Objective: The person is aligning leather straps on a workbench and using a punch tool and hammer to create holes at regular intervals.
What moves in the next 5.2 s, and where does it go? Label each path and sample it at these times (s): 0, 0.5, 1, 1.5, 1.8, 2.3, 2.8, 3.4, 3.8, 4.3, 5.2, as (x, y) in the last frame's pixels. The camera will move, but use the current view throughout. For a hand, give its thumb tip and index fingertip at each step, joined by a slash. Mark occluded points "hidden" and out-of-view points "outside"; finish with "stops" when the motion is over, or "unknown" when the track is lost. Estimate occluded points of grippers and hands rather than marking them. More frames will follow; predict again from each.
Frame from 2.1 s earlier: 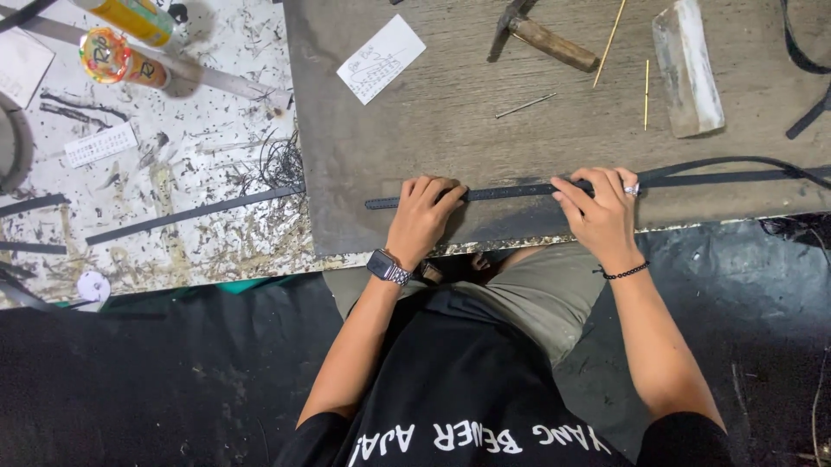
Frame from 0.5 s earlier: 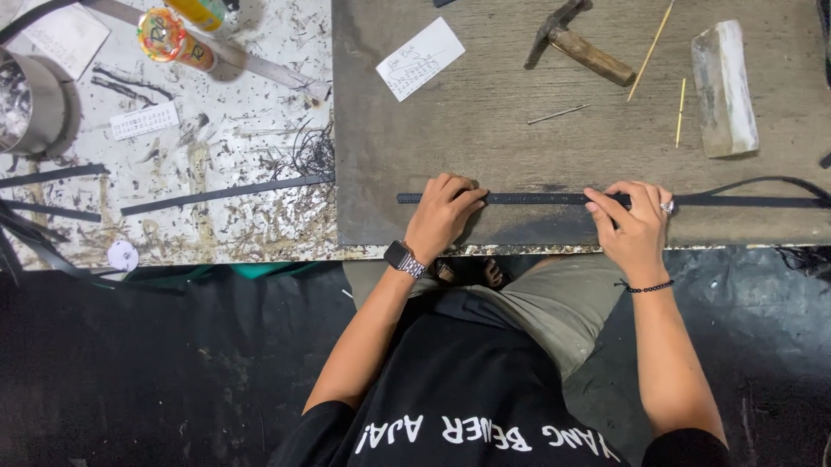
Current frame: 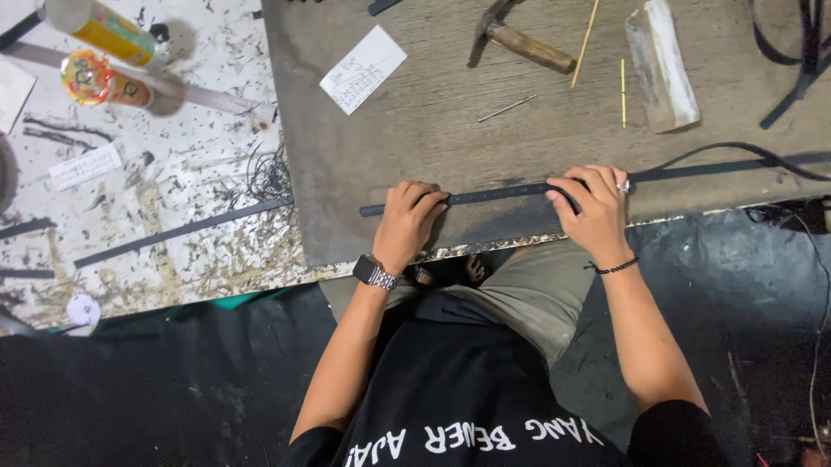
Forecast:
short yellow marking stick: (623, 92) (623, 92) (572, 114) (479, 187) (473, 190) (452, 200) (443, 197) (459, 195) (475, 191) (474, 195) (488, 193)
left hand: (445, 206)/(445, 196) (447, 201)/(448, 194) (446, 204)/(444, 196) (437, 206)/(431, 180) (423, 206)/(424, 198) stops
right hand: (548, 189)/(549, 181) (619, 125)/(624, 116) (577, 129)/(576, 114) (473, 187)/(472, 185) (471, 189)/(473, 184) (442, 200)/(440, 202) (435, 200)/(430, 201) (447, 198)/(447, 201) (465, 192)/(462, 193) (463, 199)/(462, 202) (480, 196)/(477, 200)

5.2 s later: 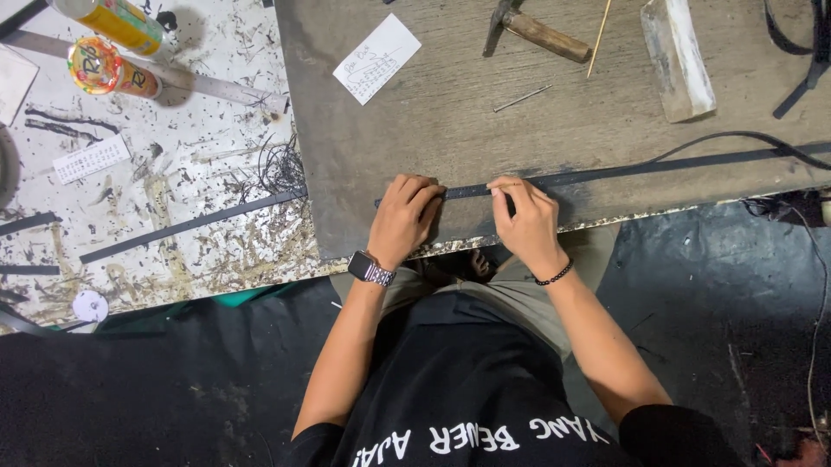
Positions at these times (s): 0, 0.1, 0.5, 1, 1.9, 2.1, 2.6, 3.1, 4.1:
short yellow marking stick: (504, 185) (508, 184) (528, 184) (528, 185) (533, 180) (544, 179) (558, 179) (560, 181) (567, 177)
left hand: (440, 199)/(441, 192) (440, 199)/(441, 192) (443, 200)/(442, 191) (497, 194)/(495, 183) (497, 193)/(497, 185) (497, 193)/(497, 185) (498, 192)/(498, 184) (521, 194)/(522, 179) (524, 192)/(524, 183)
right hand: (496, 189)/(494, 192) (502, 186)/(500, 191) (517, 184)/(517, 185) (518, 184)/(516, 186) (523, 182)/(524, 187) (531, 180)/(532, 187) (546, 178)/(544, 181) (550, 180)/(549, 182) (557, 179)/(558, 183)

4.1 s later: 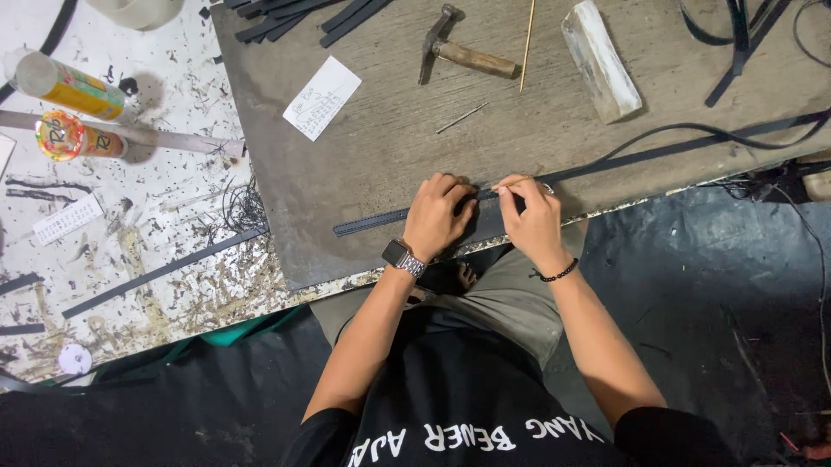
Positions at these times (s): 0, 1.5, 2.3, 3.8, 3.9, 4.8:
short yellow marking stick: (509, 184) (529, 184) (547, 179) (546, 219) (560, 208) hidden
black leather strap with punched holes: (600, 160) (600, 160) (600, 160) (579, 175) (587, 166) outside
plain black leather strap: (631, 158) (631, 158) (631, 158) (631, 158) (631, 158) (612, 163)
left hand: (474, 203)/(473, 194) (500, 196)/(497, 187) (499, 196)/(499, 187) (521, 220)/(535, 211) (535, 228)/(550, 224) (470, 206)/(468, 185)
right hand: (500, 187)/(501, 191) (519, 186)/(521, 189) (535, 182)/(535, 185) (548, 221)/(539, 224) (562, 221)/(542, 223) outside

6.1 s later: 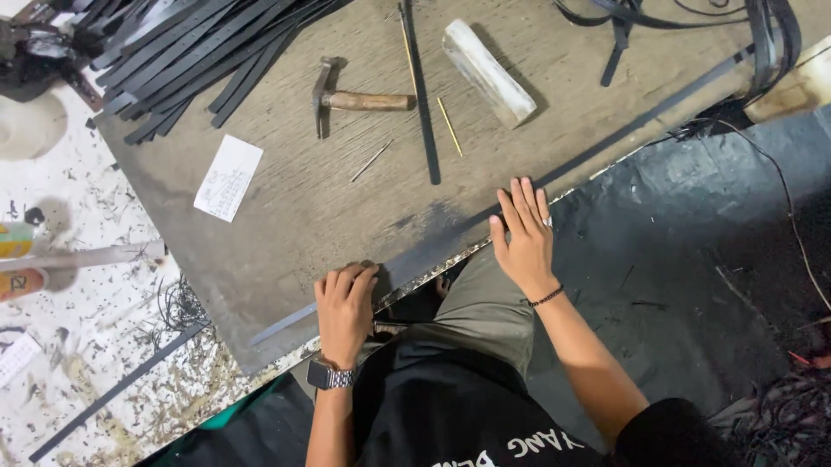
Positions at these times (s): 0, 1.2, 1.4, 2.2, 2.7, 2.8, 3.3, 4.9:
plain black leather strap: (619, 45) (562, 82) (557, 85) (503, 158) (533, 167) (525, 170) (488, 193) (550, 146)
left hand: (374, 276)/(375, 269) (451, 235)/(450, 224) (439, 247)/(434, 231) (309, 286)/(305, 273) (334, 296)/(328, 277) (354, 296)/(342, 275) (307, 310)/(299, 295) (351, 284)/(360, 274)
right hand: (492, 214)/(498, 192) (503, 210)/(492, 191) (495, 193)/(486, 169) (419, 215)/(409, 212) (412, 246)/(405, 236) (394, 259)/(387, 245) (484, 183)/(506, 151) (616, 99)/(642, 82)

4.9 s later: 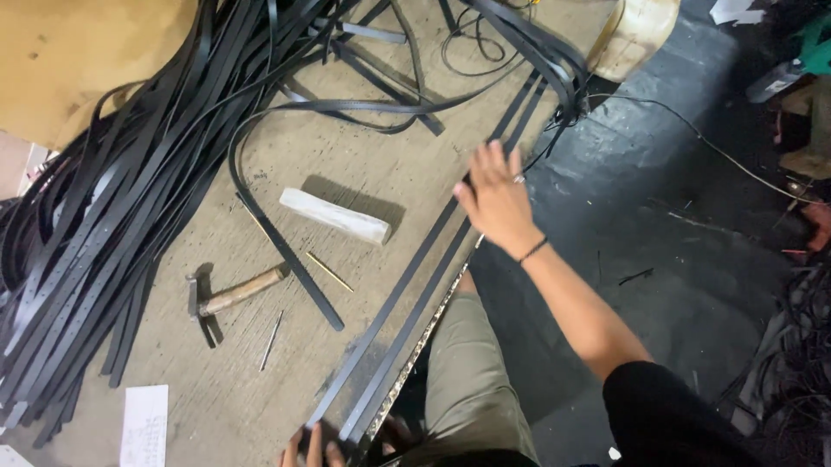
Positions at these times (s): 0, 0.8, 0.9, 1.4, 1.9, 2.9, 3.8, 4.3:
black leather strap with punched holes: (279, 108) (279, 108) (279, 108) (279, 108) (293, 313) (340, 276) (366, 332) (374, 322)
plain black leather strap: (435, 231) (430, 233) (418, 256) (376, 318) (354, 369) stops
left hand: (327, 449)/(331, 434) (372, 394)/(350, 369) (358, 417)/(330, 398) outside outside outside outside outside
right hand: (453, 184)/(468, 157) (398, 325)/(386, 302) (391, 341)/(377, 318) (325, 380)/(327, 372) (307, 413)/(297, 415) (330, 271)/(329, 278) (376, 331)/(370, 313) (393, 306)/(375, 298)

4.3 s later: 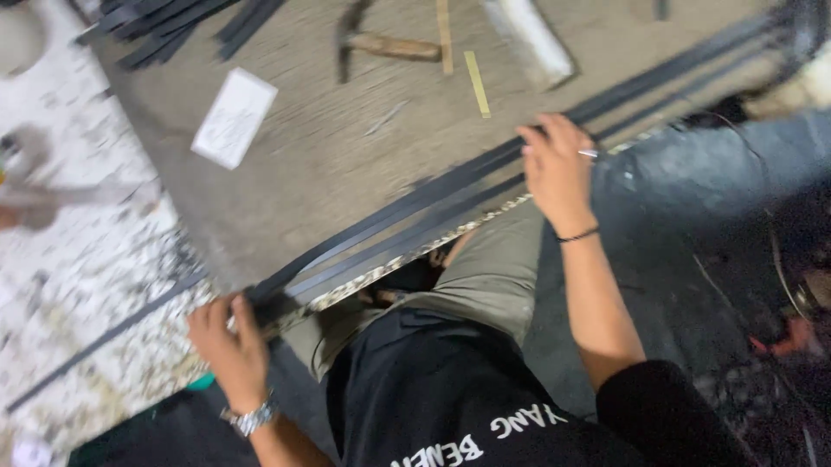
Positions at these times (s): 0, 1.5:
left hand: (239, 301)/(240, 297) (293, 269)/(286, 258)
right hand: (531, 148)/(520, 131) (532, 133)/(543, 112)

